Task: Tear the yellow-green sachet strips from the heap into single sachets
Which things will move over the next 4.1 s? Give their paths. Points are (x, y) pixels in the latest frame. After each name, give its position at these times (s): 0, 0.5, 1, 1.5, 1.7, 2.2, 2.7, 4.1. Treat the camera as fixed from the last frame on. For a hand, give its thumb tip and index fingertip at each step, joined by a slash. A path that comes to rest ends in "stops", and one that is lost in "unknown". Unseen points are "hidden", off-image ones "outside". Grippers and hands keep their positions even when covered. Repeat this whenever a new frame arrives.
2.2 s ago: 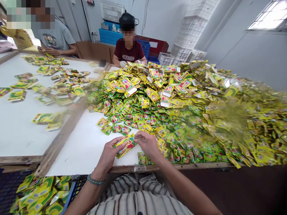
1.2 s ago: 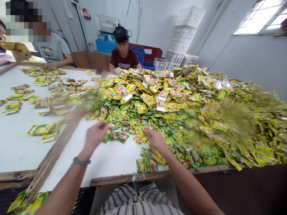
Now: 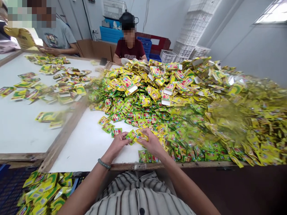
small stack of yellow and green sachets: (137, 136) (139, 137) (152, 124) (152, 132) (152, 133) (152, 134) (153, 137) (151, 129)
small yellow-green carton: (129, 84) (129, 84) (129, 84) (129, 84) (133, 86) (122, 81) (119, 79) (135, 136)
left hand: (134, 139)/(133, 136) (141, 137)/(137, 139) (142, 100)/(138, 102) (138, 92)/(136, 86) (136, 93)/(137, 83) (124, 92)/(126, 88) (118, 85)/(125, 79) (136, 136)/(135, 136)
right hand: (140, 139)/(141, 133) (139, 141)/(141, 129) (150, 125)/(150, 123) (150, 132)/(150, 131) (150, 133)/(150, 131) (151, 135)/(151, 133) (149, 136)/(149, 135) (150, 129)/(150, 128)

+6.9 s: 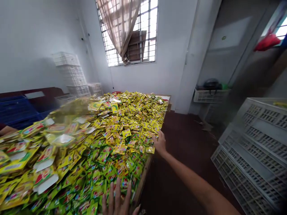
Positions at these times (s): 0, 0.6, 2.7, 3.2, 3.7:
right hand: (153, 135)/(155, 131) (145, 125)/(148, 123) (158, 120)/(159, 117) (162, 121)/(163, 117) (143, 115)/(145, 112)

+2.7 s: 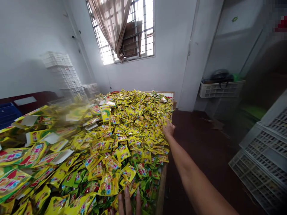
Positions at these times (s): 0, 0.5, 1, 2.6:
right hand: (165, 126)/(165, 121) (171, 127)/(172, 121) (145, 121)/(147, 117) (89, 156)/(98, 144)

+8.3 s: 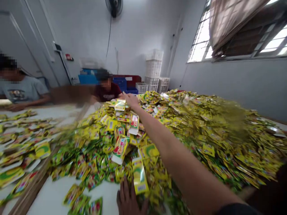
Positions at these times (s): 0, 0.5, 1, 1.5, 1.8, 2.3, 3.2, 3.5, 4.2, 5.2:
small yellow-green carton: (139, 176) (138, 176) outside outside outside outside outside outside outside hidden
small stack of yellow and green sachets: hidden hidden hidden hidden (144, 183) outside outside outside outside hidden
left hand: (142, 197)/(135, 182) (140, 196)/(132, 174) outside/(120, 209) outside outside outside outside outside outside unknown
right hand: (122, 92)/(125, 98) (153, 181)/(149, 171) outside (142, 185)/(139, 172) (141, 188)/(140, 180) outside outside outside outside (125, 199)/(121, 194)

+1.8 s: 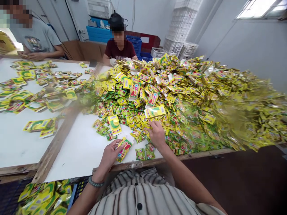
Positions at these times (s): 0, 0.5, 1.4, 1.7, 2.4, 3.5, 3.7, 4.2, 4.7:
small stack of yellow and green sachets: (148, 125) (137, 139) (134, 136) (133, 137) (134, 141) hidden hidden hidden hidden
small yellow-green carton: (114, 124) (114, 124) (114, 124) (114, 124) (114, 124) (114, 124) (114, 124) (115, 132) (115, 148)
small stack of yellow and green sachets: hidden hidden hidden hidden hidden hidden hidden (135, 123) (125, 133)
right hand: (146, 127)/(146, 124) (133, 146)/(135, 145) (135, 137)/(140, 138) (134, 137)/(139, 138) (134, 140)/(134, 140) (134, 131)/(131, 128) (136, 127)/(130, 121) (132, 124)/(132, 122) (125, 133)/(129, 133)

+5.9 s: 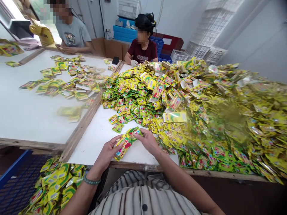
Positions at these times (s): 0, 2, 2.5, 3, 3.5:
yellow sachet: hidden (114, 119) (117, 119) (139, 138) (149, 143)
green sachet: hidden hidden (128, 123) (144, 139) (154, 141)
left hand: (124, 143)/(123, 135) (100, 95)/(93, 92) (117, 118)/(115, 118) (141, 135)/(138, 135) (149, 138)/(147, 139)
right hand: (136, 133)/(139, 137) (134, 125)/(130, 124) (130, 125)/(127, 121) (142, 135)/(142, 134) (152, 136)/(154, 137)

